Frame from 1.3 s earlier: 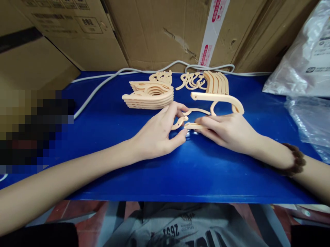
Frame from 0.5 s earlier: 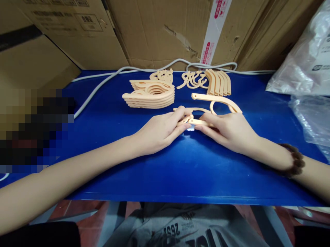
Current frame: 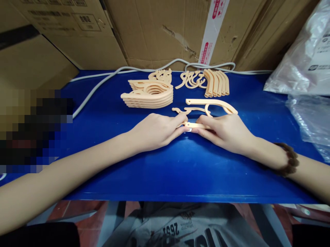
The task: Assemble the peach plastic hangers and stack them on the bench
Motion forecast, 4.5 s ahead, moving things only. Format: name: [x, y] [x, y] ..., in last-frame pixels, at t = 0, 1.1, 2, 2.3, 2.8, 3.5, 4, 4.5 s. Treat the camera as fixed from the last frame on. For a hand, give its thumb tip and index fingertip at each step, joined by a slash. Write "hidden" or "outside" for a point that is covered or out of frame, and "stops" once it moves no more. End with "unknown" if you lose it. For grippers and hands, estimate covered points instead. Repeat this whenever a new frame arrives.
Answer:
peach folding hanger frame: [212, 112] [210, 114] [209, 116] stops
left hand: [187, 128]/[183, 124] [190, 132]/[181, 131] [190, 131]/[178, 130] [189, 133]/[177, 132] [188, 134]/[175, 134] [187, 132]/[177, 130] [186, 132]/[177, 130] [188, 133]/[177, 133]
right hand: [195, 128]/[200, 130] [194, 133]/[199, 132] [195, 133]/[195, 131] [193, 135]/[195, 136] [191, 135]/[199, 141] [191, 134]/[198, 134] stops

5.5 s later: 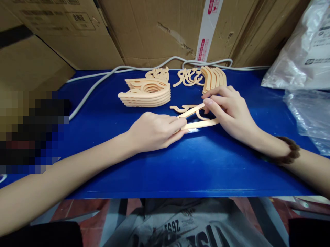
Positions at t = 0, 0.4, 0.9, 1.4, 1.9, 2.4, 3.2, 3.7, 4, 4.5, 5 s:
peach folding hanger frame: [202, 117] [202, 119] [204, 121] [204, 121] [204, 119] [204, 120] [205, 125] [204, 123] stops
peach curved hanger extension arm: hidden hidden [154, 116] [163, 115] [164, 110] [145, 128] [150, 127] [157, 122] [169, 121] [198, 143] [198, 136]
left hand: [187, 129]/[177, 129] [187, 133]/[177, 132] [193, 149]/[181, 136] [194, 165]/[178, 142] [192, 140]/[185, 131] [189, 142]/[186, 135] [174, 159]/[184, 155] [176, 147]/[188, 149] [179, 149]/[191, 149] [188, 144]/[196, 135] [188, 134]/[191, 136]
right hand: [205, 100]/[204, 114] [200, 108]/[198, 117] [209, 108]/[195, 109] [208, 112]/[194, 109] [209, 112]/[194, 110] [209, 112]/[194, 109] [208, 113]/[194, 109] [207, 114]/[193, 111] stops

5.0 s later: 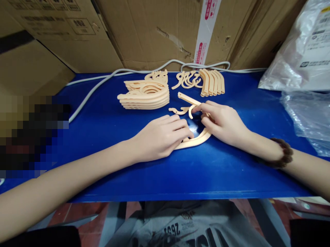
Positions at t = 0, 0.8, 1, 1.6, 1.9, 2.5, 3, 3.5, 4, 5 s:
peach folding hanger frame: [201, 123] [197, 123] [196, 122] [195, 126] [195, 125] [194, 124] [193, 130] [184, 136] [177, 133] [171, 129]
peach curved hanger extension arm: [197, 138] hidden hidden hidden hidden hidden [198, 137] [181, 148] hidden hidden
peach curved hanger extension arm: [187, 108] [187, 108] [187, 108] [187, 108] [187, 108] [187, 108] [187, 108] [187, 108] [187, 108] [207, 109]
left hand: [187, 136]/[189, 138] [190, 140]/[186, 137] [188, 135]/[187, 135] [186, 135]/[193, 134] [186, 134]/[192, 133] [186, 134]/[193, 133] [182, 125]/[190, 121] [183, 128]/[182, 121] [180, 124]/[179, 121] [171, 118]/[172, 118]
right hand: [203, 116]/[191, 113] [197, 115]/[194, 118] [195, 115]/[197, 123] [193, 125]/[195, 130] [193, 125]/[195, 129] [193, 124]/[193, 126] [196, 120]/[201, 128] [190, 139]/[195, 140] [199, 112]/[194, 107] [197, 131]/[199, 133]

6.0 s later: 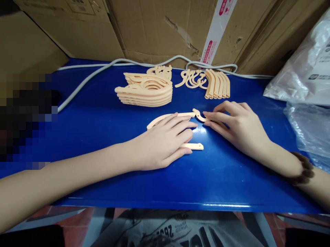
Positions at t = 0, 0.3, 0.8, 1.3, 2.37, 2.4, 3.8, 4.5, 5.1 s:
peach folding hanger frame: [173, 130] [172, 127] [172, 126] [174, 125] [176, 124] [176, 123] [177, 128] stops
peach curved hanger extension arm: [205, 120] [214, 131] [209, 129] [216, 128] [218, 132] [218, 132] [212, 138] [210, 141] [212, 143]
left hand: [192, 150]/[188, 144] [191, 144]/[186, 142] [191, 143]/[185, 140] [192, 142]/[187, 139] [191, 139]/[186, 138] [191, 139]/[185, 138] [193, 145]/[189, 142] [191, 144]/[192, 139] [191, 145]/[194, 139]
right hand: [207, 124]/[205, 115] [204, 128]/[208, 126] [208, 129]/[209, 130] [215, 129]/[211, 132] [205, 139]/[204, 135] [205, 139]/[204, 135] [204, 143]/[204, 141] [204, 140]/[207, 137] [204, 142]/[205, 135]

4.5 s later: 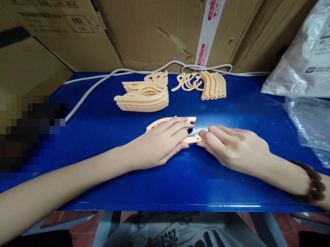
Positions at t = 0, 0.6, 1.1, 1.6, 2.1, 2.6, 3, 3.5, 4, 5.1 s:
peach folding hanger frame: [173, 130] [174, 131] [175, 131] [175, 132] [176, 132] [178, 145] [180, 147] [180, 145] [180, 146] [181, 141]
peach curved hanger extension arm: [205, 141] [206, 143] [210, 145] [210, 146] [210, 147] [221, 170] [222, 163] [203, 151] [196, 153] hidden
left hand: [188, 145]/[190, 140] [188, 146]/[192, 140] [188, 148]/[191, 141] [189, 147]/[191, 139] [189, 148]/[188, 144] [180, 139]/[193, 136] [185, 138]/[193, 127] [185, 137]/[195, 129] stops
right hand: [201, 141]/[204, 137] [201, 143]/[202, 136] [200, 144]/[206, 139] [199, 144]/[207, 140] [200, 144]/[210, 143] [205, 194]/[214, 163] [208, 198]/[207, 156] [201, 182]/[204, 149] [201, 182]/[204, 157] [197, 162]/[195, 153]

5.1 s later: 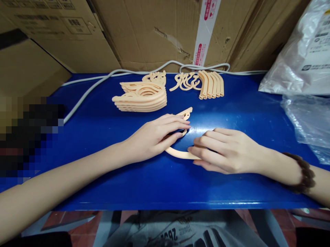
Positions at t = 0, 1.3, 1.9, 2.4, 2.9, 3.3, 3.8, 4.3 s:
peach folding hanger frame: [179, 140] [186, 136] [195, 136] [198, 138] [198, 146] [195, 137] [194, 134] [194, 132]
peach curved hanger extension arm: hidden [187, 141] [202, 134] [207, 135] [209, 137] [207, 126] stops
left hand: [181, 135]/[192, 130] [170, 132]/[188, 134] [177, 133]/[194, 130] [188, 147]/[195, 118] [192, 165]/[190, 124] [192, 161]/[187, 116] [189, 157]/[189, 112] [188, 146]/[195, 114]
right hand: [195, 161]/[194, 152] [202, 131]/[196, 128] [205, 124]/[202, 119] [196, 144]/[190, 120] [202, 174]/[186, 129] [209, 149]/[197, 108] [203, 125]/[200, 127] [210, 114]/[201, 124]

